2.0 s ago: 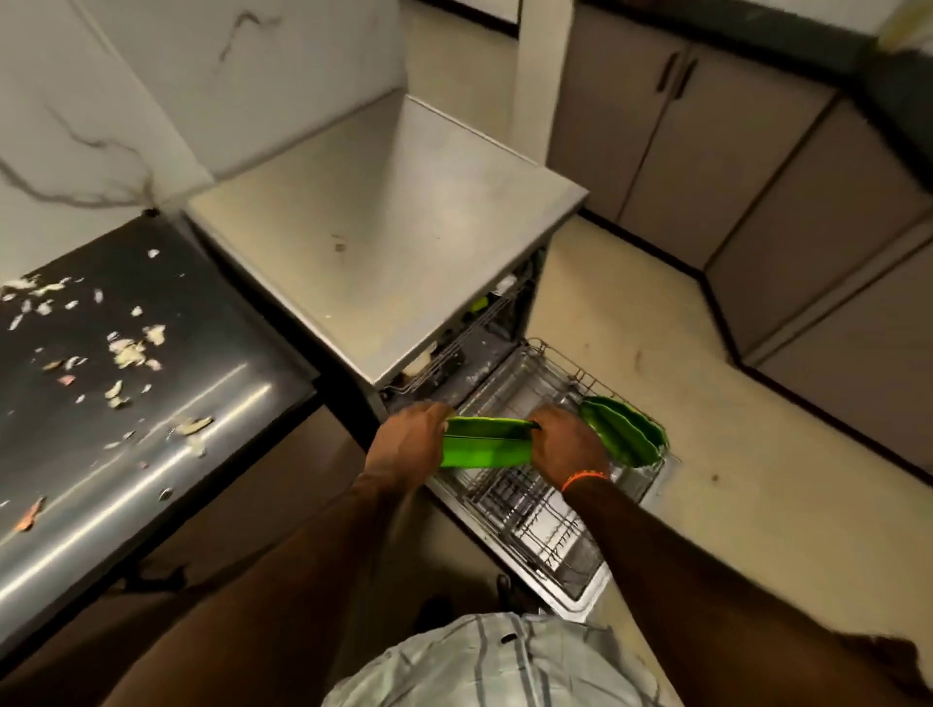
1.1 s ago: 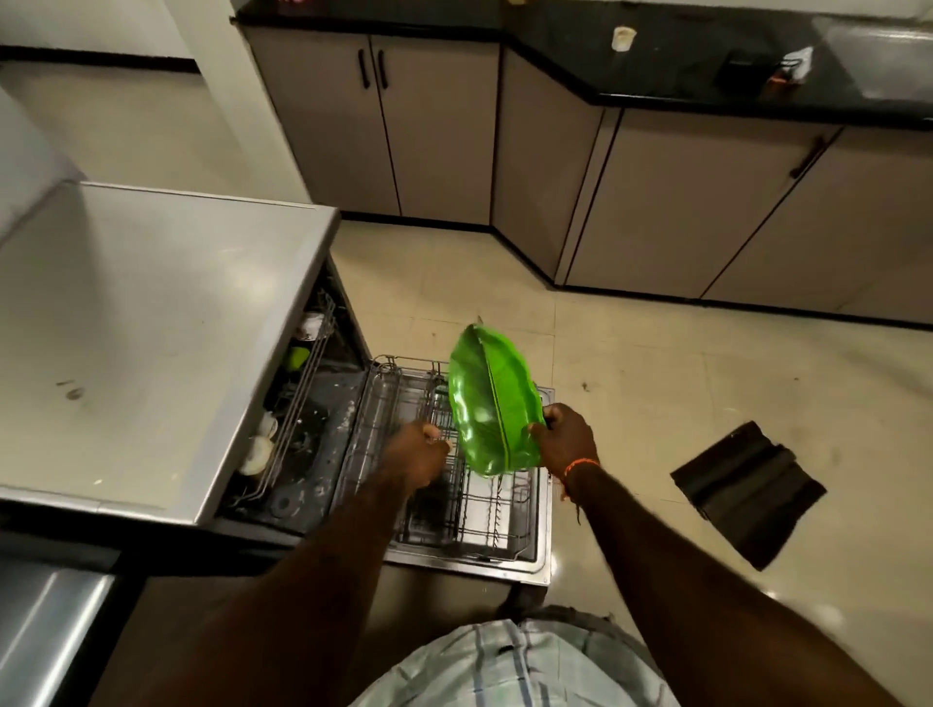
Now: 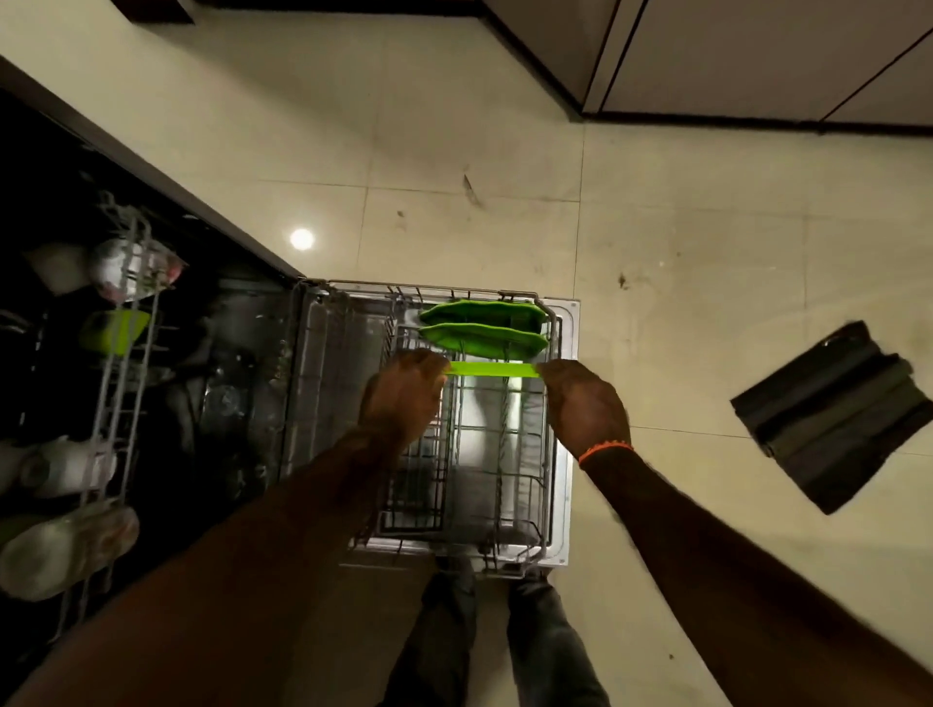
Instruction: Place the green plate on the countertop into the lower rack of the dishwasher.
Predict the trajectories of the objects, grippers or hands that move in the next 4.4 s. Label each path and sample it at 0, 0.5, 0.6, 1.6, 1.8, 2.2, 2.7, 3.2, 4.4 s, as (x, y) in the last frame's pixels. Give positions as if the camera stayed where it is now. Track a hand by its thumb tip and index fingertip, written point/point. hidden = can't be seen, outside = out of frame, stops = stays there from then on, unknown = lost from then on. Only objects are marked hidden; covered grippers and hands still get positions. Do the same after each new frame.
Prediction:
left hand: (438, 375)/(444, 367) (451, 349)/(455, 345) (452, 347)/(457, 344) (455, 368)/(430, 300) (448, 372)/(417, 289) (418, 451)/(372, 319) (365, 586)/(293, 430) outside/(130, 652) outside
right hand: (562, 397)/(540, 367) (545, 375)/(531, 354) (542, 371)/(531, 353) (534, 377)/(536, 326) (539, 388)/(545, 324) (537, 455)/(555, 344) (535, 565)/(523, 434) (433, 631)/(387, 481) outside

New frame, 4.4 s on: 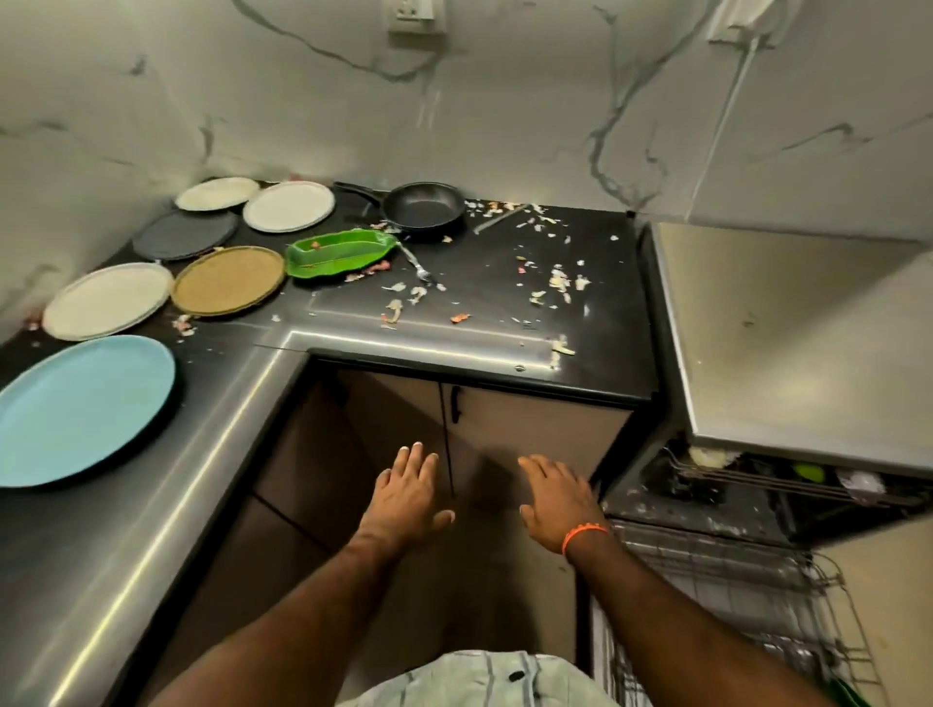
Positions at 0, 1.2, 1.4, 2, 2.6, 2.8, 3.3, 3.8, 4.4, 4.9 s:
green leaf-shaped plate: (338, 252) (338, 252) (338, 252) (337, 255) (337, 238) (343, 230) (409, 228) (516, 289) (651, 508) (782, 698)
left hand: (454, 507)/(431, 445) (339, 294)/(311, 278) (324, 271)/(297, 257) (327, 264)/(299, 227) (299, 216)/(299, 209) (302, 215)/(307, 210) (355, 220)/(359, 215) (458, 290)/(458, 293) (644, 441)/(679, 427) (777, 625)/(773, 619)
right hand: (522, 505)/(522, 456) (392, 283)/(390, 260) (376, 259)/(376, 236) (358, 260)/(358, 219) (360, 222)/(356, 209) (376, 225)/(366, 213) (437, 242)/(467, 227) (540, 306)/(543, 309) (685, 498)/(691, 493) outside

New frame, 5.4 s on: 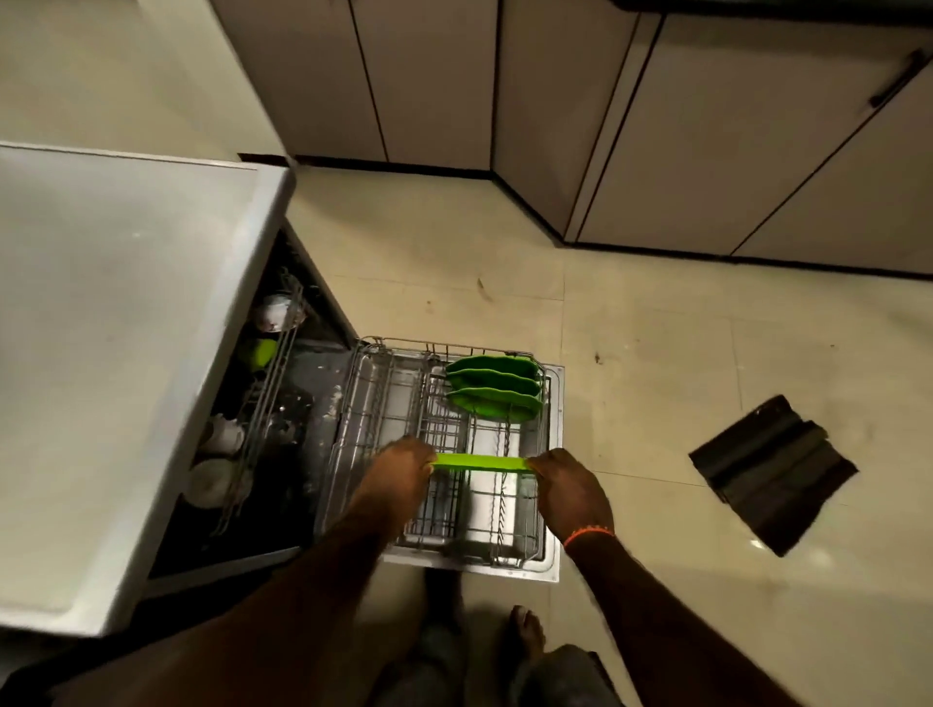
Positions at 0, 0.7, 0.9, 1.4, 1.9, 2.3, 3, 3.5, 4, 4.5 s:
green leaf-shaped plate: (481, 464) (494, 402) (497, 406) (493, 408) (489, 411) (489, 411) (489, 411) (489, 411) hidden hidden
left hand: (426, 460)/(429, 462) (454, 400)/(455, 404) (459, 397)/(459, 402) (461, 407)/(458, 391) (493, 399)/(467, 352) (487, 399)/(463, 348) (436, 456)/(401, 386) (383, 450)/(325, 381) (310, 521)/(202, 485) outside
right hand: (548, 480)/(525, 460) (536, 415)/(527, 406) (536, 418)/(525, 405) (533, 414)/(528, 399) (513, 412)/(531, 369) (525, 418)/(545, 373) (498, 442)/(513, 379) (443, 448)/(450, 369) (327, 499)/(309, 396) outside/(135, 611)

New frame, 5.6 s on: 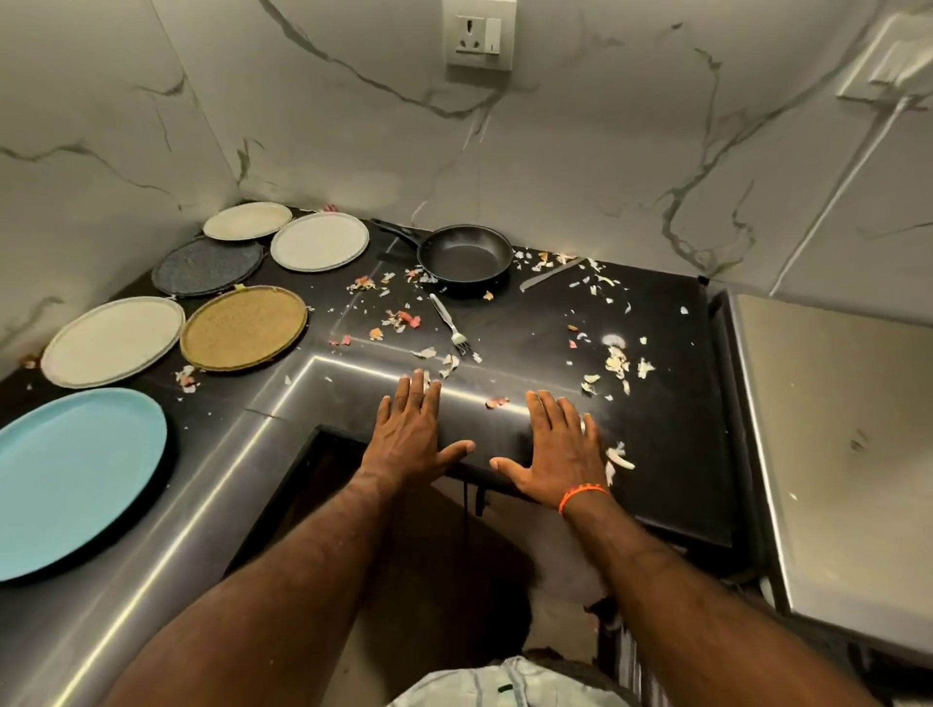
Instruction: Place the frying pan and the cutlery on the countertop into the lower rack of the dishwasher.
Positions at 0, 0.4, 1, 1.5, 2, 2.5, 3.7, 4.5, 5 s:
blue frying pan with black interior: (465, 255) (465, 255) (465, 255) (455, 252) (450, 242) (511, 242) (871, 684) outside outside
left hand: (473, 439)/(432, 375) (446, 351)/(407, 306) (419, 266)/(411, 227) (417, 251)/(422, 224) (406, 247)/(405, 228) (444, 239)/(457, 232) (790, 531)/(858, 495) outside outside
right hand: (494, 458)/(533, 392) (477, 350)/(512, 297) (470, 273)/(503, 246) (462, 278)/(506, 241) (472, 279)/(500, 220) (550, 264)/(562, 246) outside outside outside

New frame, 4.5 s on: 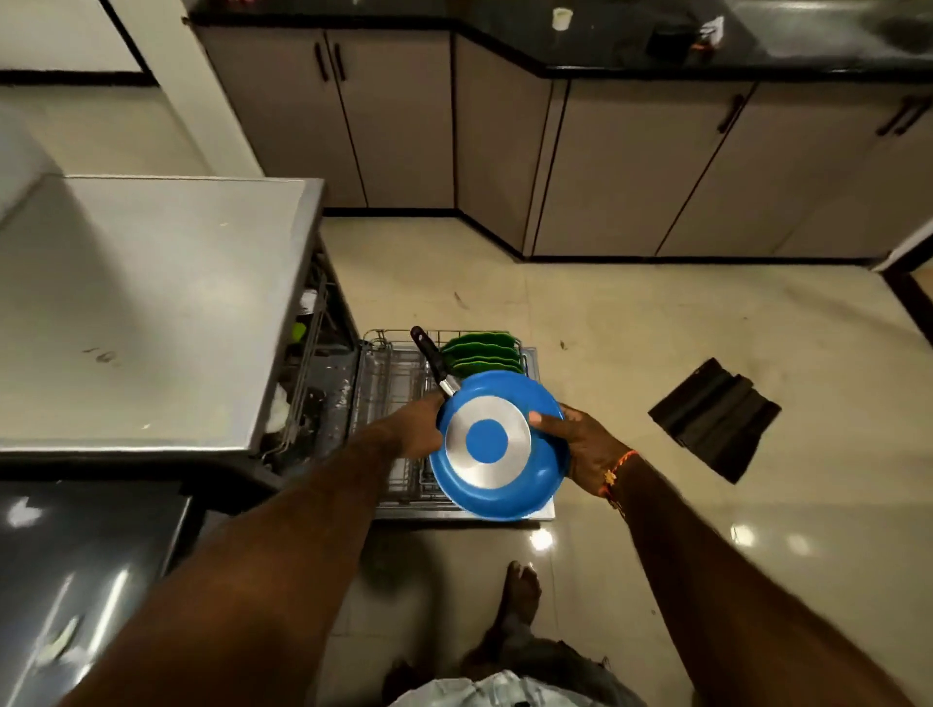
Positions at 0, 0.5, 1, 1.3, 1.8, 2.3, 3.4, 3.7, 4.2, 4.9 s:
blue frying pan with black interior: (497, 443) (528, 447) (505, 444) (502, 445) (502, 443) (500, 451) stops
left hand: (444, 442)/(454, 403) (493, 448)/(478, 413) (496, 471)/(482, 435) (499, 474)/(482, 440) (499, 465)/(483, 433) (504, 430)/(477, 396) (474, 389)/(429, 334) (440, 389)/(382, 342) (394, 406)/(311, 387) (307, 587)/(182, 661)
right hand: (526, 419)/(516, 408) (536, 437)/(542, 432) (511, 443)/(518, 437) (507, 445)/(514, 438) (508, 450)/(526, 429) (513, 441)/(523, 404) (507, 399)/(513, 343) (474, 387)/(478, 331) (413, 406)/(386, 349) (324, 546)/(253, 517)

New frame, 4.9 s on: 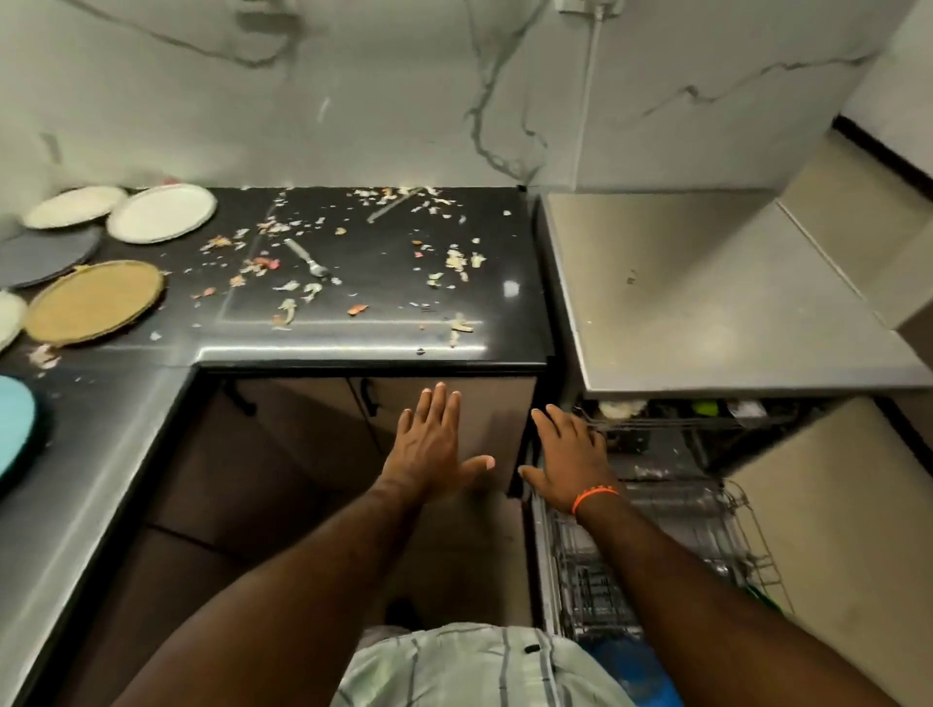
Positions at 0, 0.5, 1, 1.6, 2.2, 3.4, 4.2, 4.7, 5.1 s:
silver fork: (308, 259) (308, 259) (308, 259) (308, 259) (298, 251) (402, 268) (588, 424) (683, 524) (731, 575)
left hand: (494, 456)/(450, 388) (375, 410)/(331, 359) (319, 362)/(287, 321) (286, 286)/(268, 258) (286, 258)/(283, 232) (373, 267)/(376, 271) (554, 414)/(548, 414) (637, 509)/(631, 507) (695, 562)/(701, 560)
right hand: (521, 465)/(538, 407) (404, 414)/(412, 363) (360, 363)/(368, 328) (332, 273)/(338, 257) (317, 265)/(323, 264) (420, 274)/(432, 261) (624, 447)/(626, 439) (668, 530)/(681, 538) (720, 563)/(705, 564)

